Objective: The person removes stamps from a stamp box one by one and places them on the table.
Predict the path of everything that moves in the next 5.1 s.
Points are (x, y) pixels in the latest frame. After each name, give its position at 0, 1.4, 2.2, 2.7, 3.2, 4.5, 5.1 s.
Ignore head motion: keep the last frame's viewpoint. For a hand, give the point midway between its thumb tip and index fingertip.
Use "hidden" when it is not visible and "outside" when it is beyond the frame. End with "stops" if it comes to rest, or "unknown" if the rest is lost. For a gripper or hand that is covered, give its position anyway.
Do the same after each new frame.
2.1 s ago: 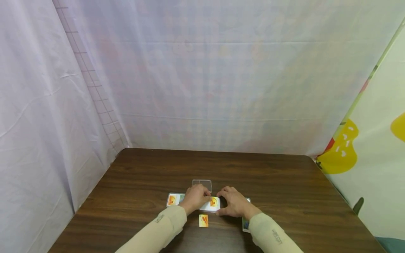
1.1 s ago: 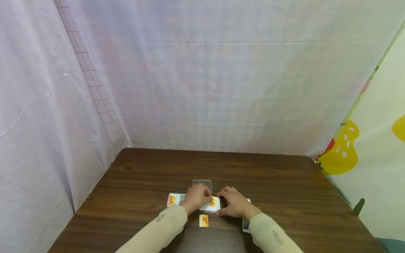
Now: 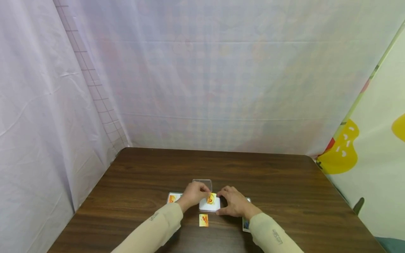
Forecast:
yellow and orange stamp: (211, 199) (210, 196) (211, 202) (211, 207) (215, 217) (214, 221) (214, 222)
left hand: (215, 192) (213, 191) (214, 197) (214, 202) (218, 211) stops

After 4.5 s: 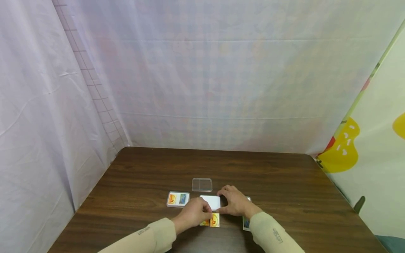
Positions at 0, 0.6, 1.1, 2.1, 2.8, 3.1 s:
left hand: (217, 213) (217, 211) (216, 206) (207, 187) (201, 181) (200, 180)
right hand: (222, 201) (222, 201) (222, 202) (225, 187) (223, 183) (219, 181)

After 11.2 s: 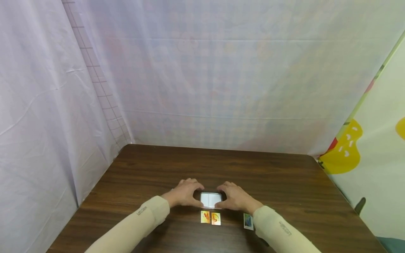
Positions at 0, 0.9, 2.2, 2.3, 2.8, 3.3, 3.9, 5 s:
clear plastic box lid: (211, 200) (219, 197) stops
left hand: (210, 196) (198, 189) (179, 192) (178, 193) (181, 194) stops
right hand: (221, 196) (214, 191) (197, 193) (196, 193) (194, 195) stops

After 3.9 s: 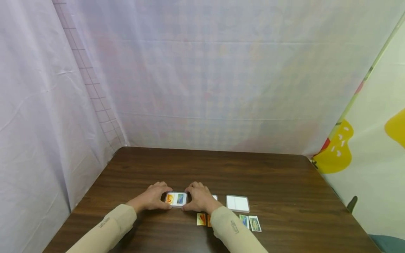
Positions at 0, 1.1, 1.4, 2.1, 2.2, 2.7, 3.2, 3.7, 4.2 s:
clear plastic box lid: (176, 199) (176, 199) (176, 199) (177, 199) (177, 199) (177, 199) (176, 199) (172, 196) (164, 190)
left hand: (178, 197) (178, 198) (179, 198) (179, 198) (179, 198) (179, 198) (179, 197) (175, 194) (167, 189)

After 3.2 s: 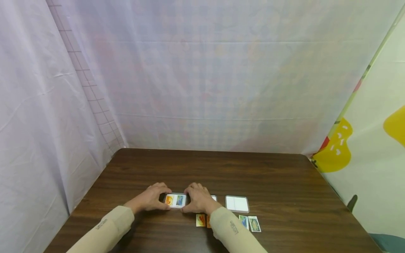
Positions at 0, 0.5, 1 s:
clear plastic box lid: (175, 200) (171, 197) (163, 191)
left hand: (178, 198) (174, 195) (166, 190)

